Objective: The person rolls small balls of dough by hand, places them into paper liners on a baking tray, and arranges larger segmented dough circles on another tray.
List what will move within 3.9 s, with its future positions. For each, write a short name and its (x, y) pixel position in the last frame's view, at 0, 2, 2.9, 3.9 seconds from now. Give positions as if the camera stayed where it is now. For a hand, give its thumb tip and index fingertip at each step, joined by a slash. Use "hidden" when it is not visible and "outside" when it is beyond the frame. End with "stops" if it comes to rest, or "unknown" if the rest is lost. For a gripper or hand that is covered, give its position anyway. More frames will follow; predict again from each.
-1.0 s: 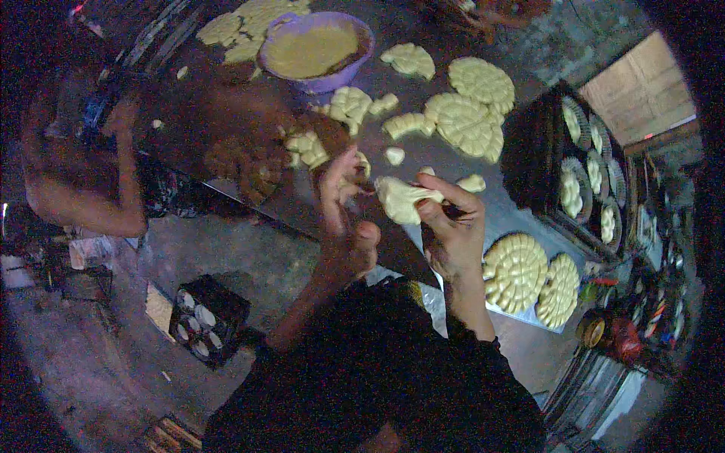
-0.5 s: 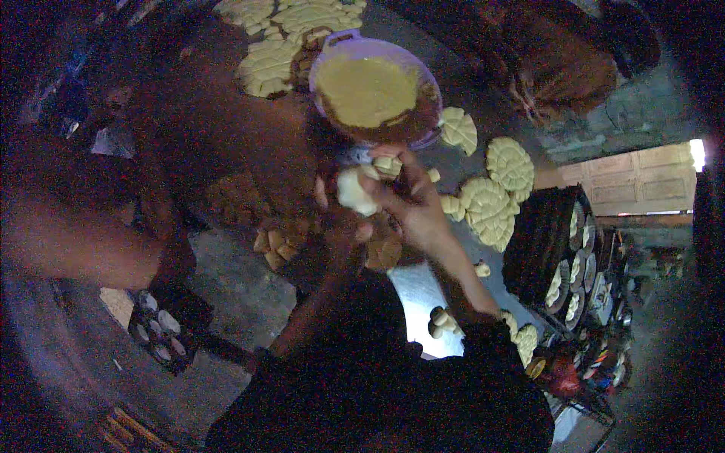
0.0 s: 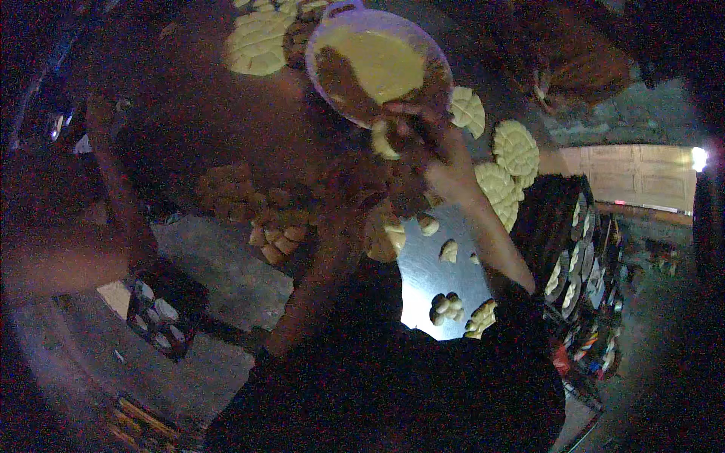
small piece of pale dough: (386, 139) (484, 314) hidden hidden
cluster of small dough balls: (446, 308) (446, 308) (435, 284) (577, 254)
left hand: (352, 176)/(364, 165) (477, 326)/(479, 310) (411, 272)/(426, 254) (426, 255)/(425, 234)
right hand: (396, 129)/(393, 101) (478, 335)/(510, 316) (422, 283)/(448, 281) (591, 252)/(586, 251)

